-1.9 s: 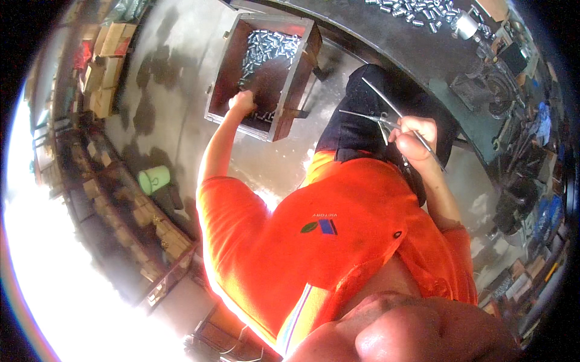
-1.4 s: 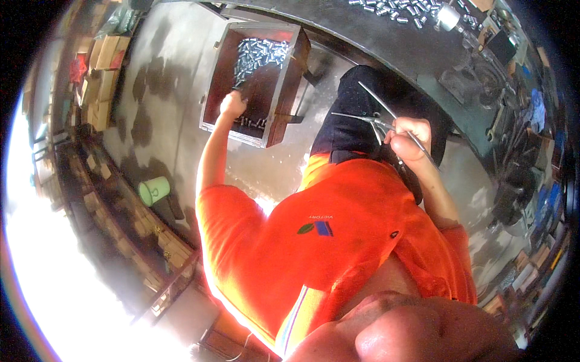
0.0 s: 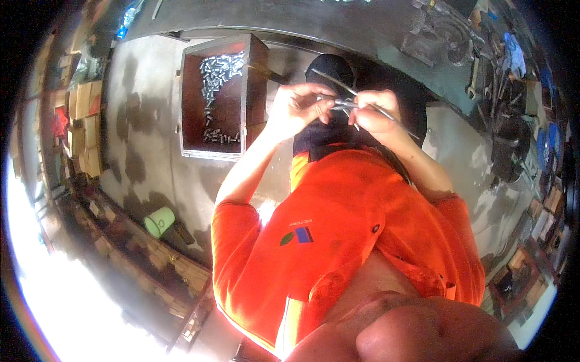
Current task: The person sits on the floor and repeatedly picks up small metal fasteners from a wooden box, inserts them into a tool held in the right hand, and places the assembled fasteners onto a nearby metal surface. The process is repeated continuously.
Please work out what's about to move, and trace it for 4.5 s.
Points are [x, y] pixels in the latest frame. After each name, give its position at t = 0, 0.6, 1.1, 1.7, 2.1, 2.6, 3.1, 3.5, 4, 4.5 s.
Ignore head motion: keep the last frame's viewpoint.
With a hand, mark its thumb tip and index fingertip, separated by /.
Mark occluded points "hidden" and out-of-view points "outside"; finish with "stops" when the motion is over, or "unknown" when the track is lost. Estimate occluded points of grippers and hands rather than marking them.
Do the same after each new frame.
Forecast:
long thin metal rod: [367, 100] [362, 119] [394, 90] [367, 103] [369, 102] [358, 110] [353, 112] [360, 102] [362, 127] [380, 96]
short metal plug gauge: [345, 104] [339, 125] [377, 94] [350, 110] [353, 109] [337, 115] [334, 109] [344, 106] [340, 135] [357, 99]
small silver fastener: [324, 99] [307, 92] outside hidden hidden hidden hidden hidden hidden hidden
small silver fastener: hidden hidden hidden hidden hidden [301, 104] [321, 110] [327, 101] [298, 93] [308, 48]
left hand: [330, 104]/[334, 96] [310, 95]/[310, 86] [320, 6]/outside [219, 119]/[212, 118] [222, 123]/[217, 120] [290, 98]/[304, 101] [319, 105]/[323, 109] [329, 106]/[330, 98] [303, 94]/[304, 86] [310, 49]/[309, 40]
right hand: [355, 114]/[367, 117] [351, 131]/[365, 132] [386, 108]/[395, 113] [364, 120]/[379, 120] [364, 120]/[380, 121] [348, 126]/[364, 124] [342, 123]/[354, 122] [346, 112]/[354, 119] [354, 143]/[372, 141] [365, 108]/[378, 114]

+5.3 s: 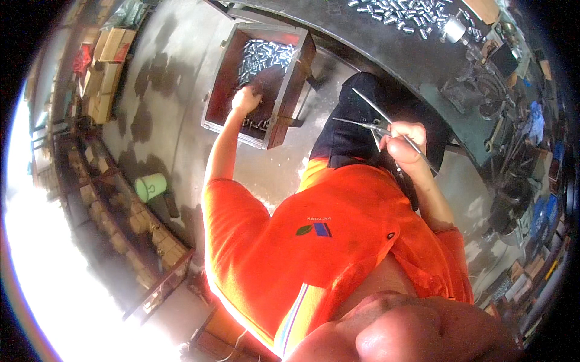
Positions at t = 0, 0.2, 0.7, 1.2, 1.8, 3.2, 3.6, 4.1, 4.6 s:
long thin metal rod: [396, 129] [398, 129] [397, 131] [396, 130] [409, 142] [409, 135] [397, 127] [400, 128] [389, 133]
short metal plug gauge: [382, 131] [382, 132] [377, 129] [376, 124] [391, 142] [394, 136] [384, 132] [387, 132] [370, 130]
small silver fastener: hidden hidden [325, 89] [357, 118] [347, 94] hidden hidden hidden hidden
left hand: [259, 96]/[253, 93] [262, 100]/[257, 93] [315, 83]/[326, 84] [354, 105]/[359, 118] [350, 100]/[353, 93] [273, 32]/[265, 21] [238, 101]/[233, 99] [243, 100]/[239, 98] [324, 97]/[329, 106]
right hand: [388, 142]/[400, 147] [388, 145]/[401, 149] [385, 140]/[398, 145] [382, 140]/[398, 144] [398, 154]/[411, 158] [400, 148]/[409, 152] [388, 147]/[405, 149] [393, 145]/[403, 148] [378, 145]/[391, 147]

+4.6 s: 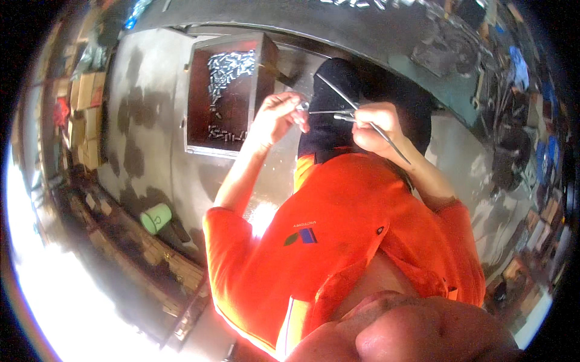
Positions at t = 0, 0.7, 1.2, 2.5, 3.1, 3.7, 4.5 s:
long thin metal rod: [365, 116] [369, 113] [380, 134] [383, 119] [375, 117] [367, 120] [366, 120]
short metal plug gauge: [345, 118] [352, 113] [361, 142] [366, 122] [360, 121] [347, 119] [349, 119]
small silver fastener: [303, 107] [339, 108] [311, 94] hidden hidden hidden hidden
small silver fastener: hidden hidden hidden hidden hidden [311, 107] [338, 116]
left hand: [292, 95]/[301, 102] [340, 113]/[341, 105] [315, 97]/[315, 88] [227, 61]/[222, 52] [224, 115]/[217, 112] [297, 99]/[308, 99] [337, 114]/[340, 112]
right hand: [357, 131]/[372, 130] [356, 123]/[370, 126] [376, 151]/[393, 148] [375, 132]/[388, 134] [365, 133]/[381, 132] [358, 134]/[373, 133] [359, 132]/[367, 131]

